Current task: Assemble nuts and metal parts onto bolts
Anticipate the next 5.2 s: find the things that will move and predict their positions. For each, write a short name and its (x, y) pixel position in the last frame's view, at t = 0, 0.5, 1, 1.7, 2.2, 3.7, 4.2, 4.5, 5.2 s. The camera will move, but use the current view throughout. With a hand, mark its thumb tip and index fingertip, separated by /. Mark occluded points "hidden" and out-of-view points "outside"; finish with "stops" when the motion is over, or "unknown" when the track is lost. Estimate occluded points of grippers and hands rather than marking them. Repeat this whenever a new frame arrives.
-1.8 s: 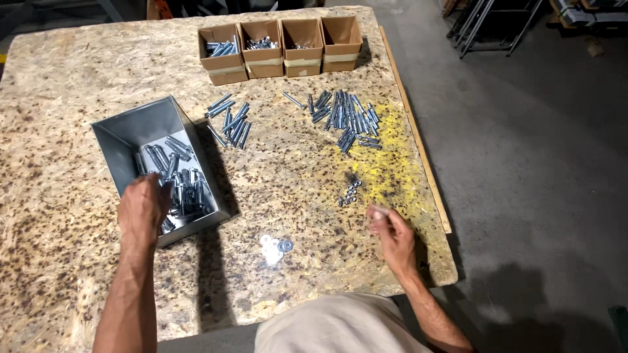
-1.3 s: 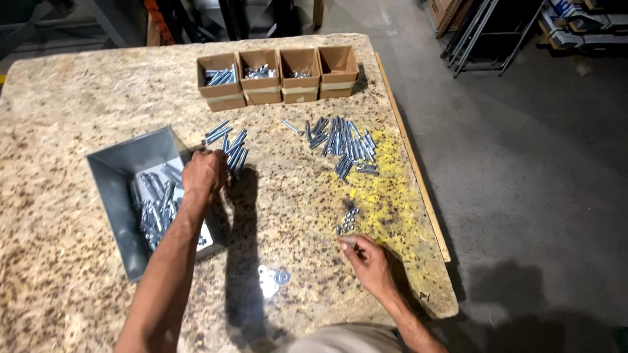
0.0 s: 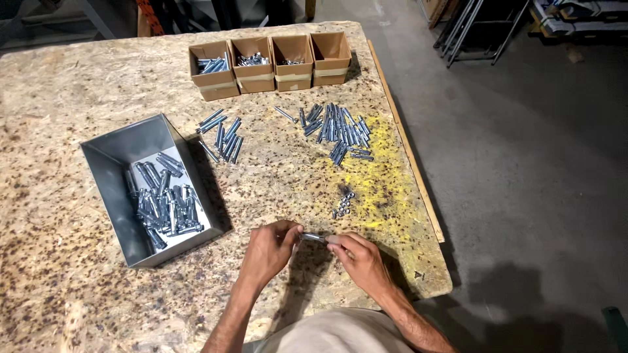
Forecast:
steel bolt: (312, 237) (320, 243) (323, 249) (328, 255) (325, 252) (354, 224) (344, 218) (340, 225) (333, 222)
metal anchor sleeve: hidden hidden hidden hidden hidden hidden (323, 175) (323, 195) (319, 221)
left hand: (301, 229)/(302, 234) (310, 235)/(312, 249) (311, 242)/(314, 248) (316, 241)/(319, 251) (316, 235)/(318, 245) (304, 145)/(304, 145) (327, 187)/(316, 168) (333, 210)/(323, 190) (338, 229)/(328, 220)
right hand: (333, 250)/(328, 238) (334, 251)/(327, 241) (329, 256)/(326, 243) (328, 263)/(328, 253) (327, 259)/(322, 250) (357, 236)/(354, 228) (347, 229)/(343, 222) (345, 240)/(343, 228) (341, 229)/(342, 214)

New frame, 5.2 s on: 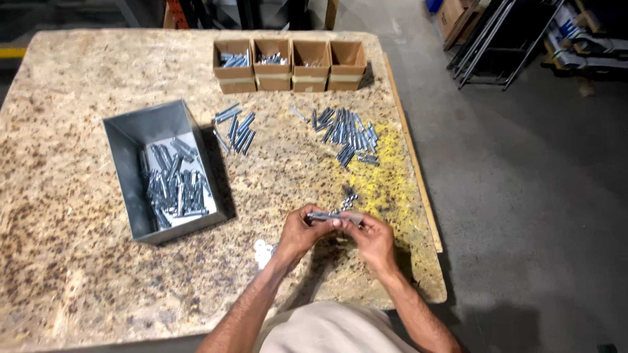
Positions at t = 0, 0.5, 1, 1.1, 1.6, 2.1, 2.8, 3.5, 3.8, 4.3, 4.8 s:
steel bolt: (335, 218) (337, 224) (343, 224) (346, 224) (340, 224) (329, 234) (361, 240) (357, 234) (338, 237) stops
metal anchor sleeve: (321, 216) (337, 224) (343, 224) (346, 224) (340, 224) (330, 234) (361, 242) (356, 236) (340, 239) stops
flat silver washer: hidden hidden hidden hidden hidden (313, 229) (361, 237) (356, 229) (334, 233) (329, 235) (326, 235)
small hex nut: hidden hidden hidden hidden hidden hidden hidden (328, 218) (328, 229) stops
left hand: (339, 225)/(330, 216) (263, 246)/(264, 241) (288, 247)/(293, 234) (273, 251)/(280, 240) (270, 256)/(278, 252) (305, 228)/(305, 221) (326, 222)/(327, 218) (332, 225)/(323, 219) (334, 237)/(329, 226) (332, 236)/(323, 231) (327, 235)/(328, 229)
right hand: (341, 225)/(344, 211) (348, 230)/(347, 221) (355, 229)/(352, 224) (358, 229)/(355, 224) (353, 227)/(349, 222) (342, 234)/(339, 229) (358, 244)/(356, 244) (363, 242)/(359, 241) (350, 240)/(345, 236) stops

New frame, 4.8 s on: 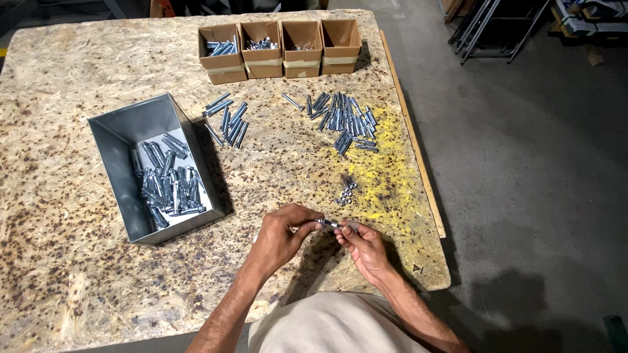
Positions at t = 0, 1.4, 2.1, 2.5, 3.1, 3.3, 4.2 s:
steel bolt: (333, 225) (332, 223) (322, 224) (319, 221) (198, 197) (169, 193) hidden
metal anchor sleeve: (335, 225) (334, 224) (323, 224) (320, 221) (200, 197) (171, 194) hidden
flat silver washer: (324, 224) (323, 221) (308, 223) (302, 221) hidden hidden hidden
small hex nut: (320, 223) (319, 219) (305, 223) (298, 222) hidden hidden hidden
left hand: (322, 225)/(324, 219) (312, 222)/(311, 214) (302, 226)/(306, 223) (301, 229)/(302, 211) (223, 198)/(216, 188) (181, 193)/(178, 188) (103, 199)/(99, 193)
right hand: (346, 227)/(341, 222) (346, 225)/(342, 219) (340, 224)/(338, 218) (334, 228)/(337, 215) (349, 224)/(350, 205) (354, 219)/(354, 203) (344, 222)/(345, 207)

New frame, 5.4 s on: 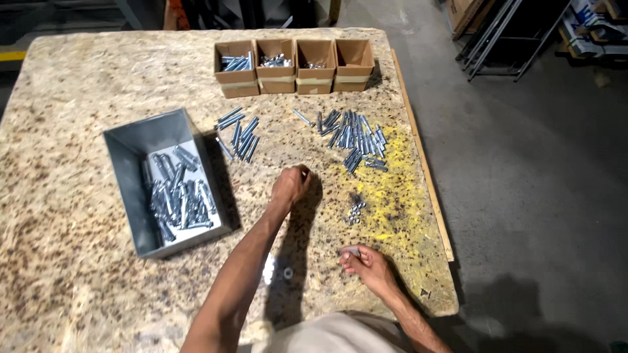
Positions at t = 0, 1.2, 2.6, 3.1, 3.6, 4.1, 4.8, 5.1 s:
metal anchor sleeve: hidden (330, 178) (338, 245) (336, 250) (333, 257) (330, 252) (326, 262) (326, 270)
left hand: (311, 173)/(311, 175) (318, 190)/(323, 193) (321, 247)/(324, 240) (320, 252)/(321, 243) (321, 262)/(323, 252) (315, 253)/(319, 241) (314, 261)/(318, 258) (311, 270)/(322, 268)
right hand: (347, 256)/(341, 251) (354, 242)/(347, 231) (343, 253)/(345, 237) (346, 254)/(347, 240) (346, 258)/(345, 247) (344, 255)/(343, 244) (333, 269)/(333, 257) (333, 273)/(331, 262)

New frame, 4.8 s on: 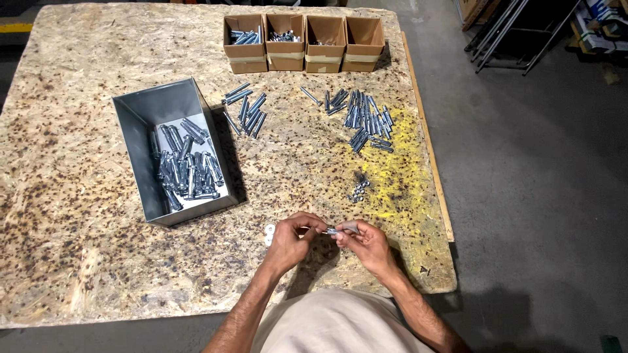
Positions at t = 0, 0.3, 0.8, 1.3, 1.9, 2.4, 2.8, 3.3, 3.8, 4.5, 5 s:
metal anchor sleeve: (332, 230) (331, 238) (334, 227) (340, 218) (342, 206) (348, 203) (348, 201) (347, 208) (369, 199) (349, 208) (350, 213)
steel bolt: hidden hidden hidden hidden hidden (253, 119) (274, 140) (297, 197) (313, 211) (340, 213) (345, 215)
left hand: (319, 229)/(324, 226) (316, 238)/(327, 236) (325, 230)/(326, 213) (325, 222)/(328, 212) (270, 152)/(268, 147) (254, 137)/(253, 138) (263, 145)/(261, 150) (285, 210)/(288, 209) (301, 226)/(302, 221) (334, 226)/(331, 208) (330, 229)/(330, 219)
right hand: (338, 237)/(338, 226) (338, 241)/(336, 232) (348, 230)/(346, 222) (349, 226)/(349, 214) (354, 213)/(354, 202) (362, 209)/(361, 201) (360, 209)/(361, 198) (360, 214)/(362, 206) (368, 210)/(368, 203) (335, 222)/(340, 210) (346, 219)/(344, 216)

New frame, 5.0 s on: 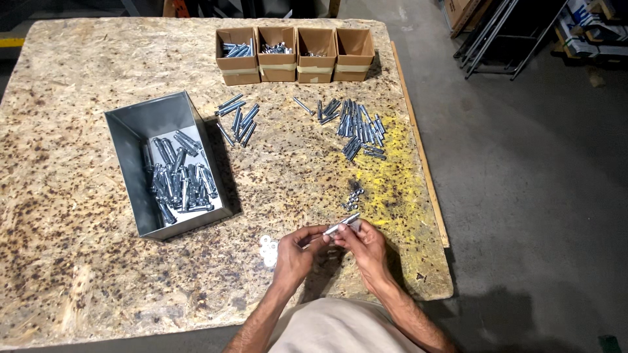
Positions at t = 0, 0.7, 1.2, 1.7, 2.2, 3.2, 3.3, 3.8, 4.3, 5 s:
metal anchor sleeve: (345, 224) (341, 227) (348, 227) (345, 230) (344, 229) (330, 235) (333, 233) (328, 232) (315, 231) (322, 225)
steel bolt: (341, 226) (337, 229) (345, 228) (342, 232) (341, 231) (329, 237) (331, 235) (328, 229) (313, 232) (321, 226)
flat silver washer: hidden hidden hidden hidden hidden (334, 224) (339, 222) (328, 227) (322, 225) (331, 219)
small hex nut: hidden hidden hidden hidden hidden hidden hidden hidden (358, 204) (336, 215)
left hand: (325, 240)/(325, 230) (323, 240)/(318, 225) (326, 248)/(325, 215) (259, 244)/(263, 242) (253, 238)/(260, 239) (308, 231)/(329, 221) (311, 235)/(321, 221) (321, 239)/(322, 228) (309, 241)/(308, 233) (313, 236)/(311, 231)
right hand: (341, 230)/(340, 226) (331, 238)/(332, 230) (341, 235)/(342, 229) (337, 238)/(337, 230) (335, 238)/(334, 229) (327, 247)/(326, 236) (329, 246)/(328, 231) (329, 241)/(326, 228) (359, 211)/(357, 203) (341, 217)/(333, 209)

